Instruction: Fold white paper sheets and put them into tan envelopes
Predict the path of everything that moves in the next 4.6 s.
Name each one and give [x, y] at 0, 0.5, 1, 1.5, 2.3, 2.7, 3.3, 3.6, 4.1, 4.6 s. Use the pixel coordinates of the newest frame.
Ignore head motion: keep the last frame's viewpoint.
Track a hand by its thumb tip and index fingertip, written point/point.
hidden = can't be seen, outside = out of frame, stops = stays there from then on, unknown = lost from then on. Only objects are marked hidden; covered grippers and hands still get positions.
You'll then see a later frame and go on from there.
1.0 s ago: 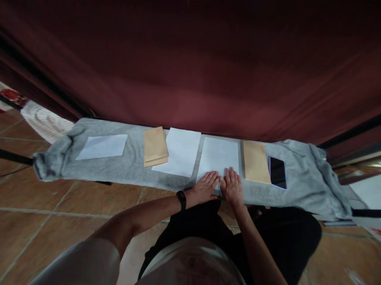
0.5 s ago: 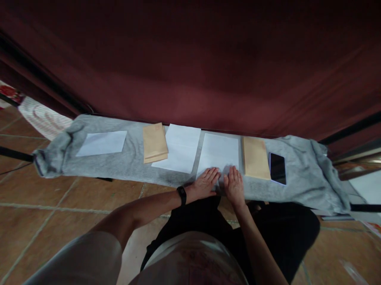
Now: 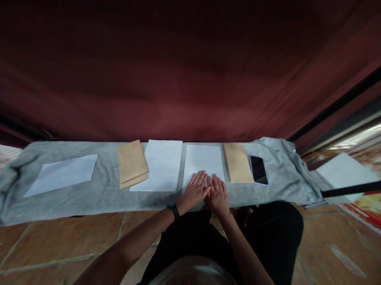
left hand: [208, 189]/[208, 176] [203, 167]/[197, 157] [216, 166]/[215, 155] [209, 157]/[206, 148] [206, 184]/[210, 175] [206, 188]/[209, 178] [206, 189]/[210, 179] [202, 189]/[208, 178] [203, 189]/[205, 177] [200, 191]/[199, 178]
right hand: [208, 190]/[209, 178] [208, 189]/[209, 177] [207, 188]/[208, 179] [207, 188]/[208, 177] [207, 189]/[209, 178] [210, 190]/[213, 178] [219, 193]/[222, 181] [203, 190]/[205, 177] [209, 190]/[214, 178] [212, 187]/[217, 177]

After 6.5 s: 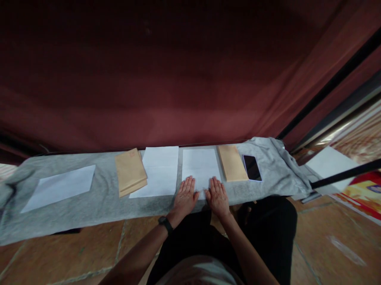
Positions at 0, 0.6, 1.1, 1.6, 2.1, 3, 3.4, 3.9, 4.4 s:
left hand: [198, 193]/[194, 180] [194, 195]/[190, 182] [202, 197]/[202, 183] [194, 196]/[191, 184] [200, 188]/[200, 176] [196, 180]/[193, 169] [199, 174]/[199, 164] [192, 170]/[188, 160] [198, 162]/[198, 155]
right hand: [207, 192]/[211, 180] [213, 195]/[218, 183] [205, 192]/[205, 181] [209, 192]/[212, 181] [203, 183]/[204, 175] [207, 178]/[211, 169] [201, 171]/[202, 163] [205, 169]/[209, 161] [200, 161]/[200, 156]

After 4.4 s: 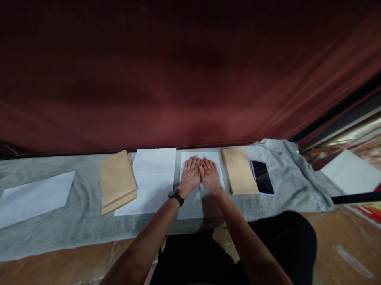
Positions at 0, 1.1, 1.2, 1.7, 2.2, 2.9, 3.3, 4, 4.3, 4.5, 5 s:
left hand: [198, 169]/[199, 160] [196, 165]/[193, 155] [197, 165]/[193, 155] [203, 176]/[203, 165] [208, 210]/[207, 193] [205, 213]/[206, 197] [202, 216]/[202, 198] [200, 219]/[199, 201] [201, 214]/[204, 198] [198, 210]/[197, 193] [206, 193]/[204, 179]
right hand: [201, 168]/[201, 161] [206, 165]/[214, 157] [203, 172]/[209, 163] [207, 190]/[211, 178] [210, 194]/[214, 181] [217, 205]/[221, 191] [220, 210]/[225, 194] [222, 213]/[222, 199] [205, 210]/[205, 196] [210, 207]/[213, 192] [215, 207]/[219, 192]

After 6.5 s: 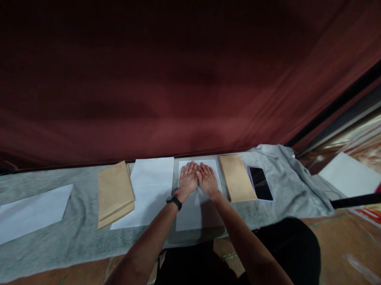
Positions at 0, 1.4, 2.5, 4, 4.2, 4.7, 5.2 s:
white paper sheet: [199, 192] [199, 192] [200, 201] [198, 192] stops
left hand: [195, 174]/[196, 165] [197, 202]/[197, 189] [186, 230]/[191, 229] [181, 202]/[181, 185] [181, 203]/[182, 187] [196, 213]/[198, 197] [196, 217]/[193, 200]
right hand: [198, 174]/[198, 167] [202, 199]/[204, 186] [229, 232]/[223, 217] [221, 200]/[221, 189] [221, 200]/[221, 189] [198, 211]/[196, 197] [200, 215]/[202, 199]

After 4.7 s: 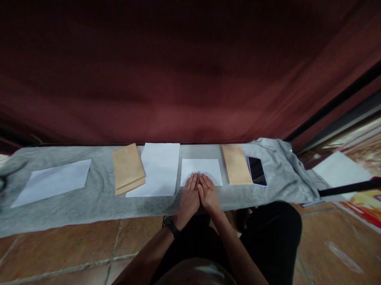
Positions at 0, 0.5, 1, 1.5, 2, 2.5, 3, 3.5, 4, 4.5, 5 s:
left hand: [198, 190]/[200, 177] [197, 193]/[196, 179] [196, 193]/[188, 180] [194, 193]/[190, 179] [202, 189]/[205, 176] [192, 184]/[190, 171] [192, 184]/[187, 171] [200, 182]/[201, 171] [196, 176]/[193, 165] [193, 177]/[187, 166] [198, 174]/[200, 164]
right hand: [200, 187]/[199, 177] [201, 191]/[204, 178] [207, 192]/[215, 179] [210, 191]/[218, 180] [201, 184]/[201, 174] [206, 181]/[212, 171] [210, 182]/[219, 173] [201, 178]/[201, 170] [204, 175]/[210, 166] [210, 175]/[218, 168] [201, 170]/[201, 164]

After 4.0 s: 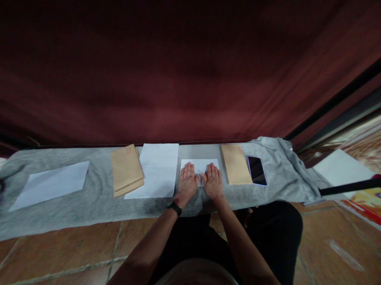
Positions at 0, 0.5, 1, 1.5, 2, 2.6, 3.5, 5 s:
right hand: [203, 175]/[209, 166] [209, 176]/[217, 168] [200, 171]/[200, 164] [203, 169]/[207, 161] [209, 171]/[216, 163] [204, 181]/[207, 170] [205, 180]/[211, 170] [203, 169]/[206, 160]

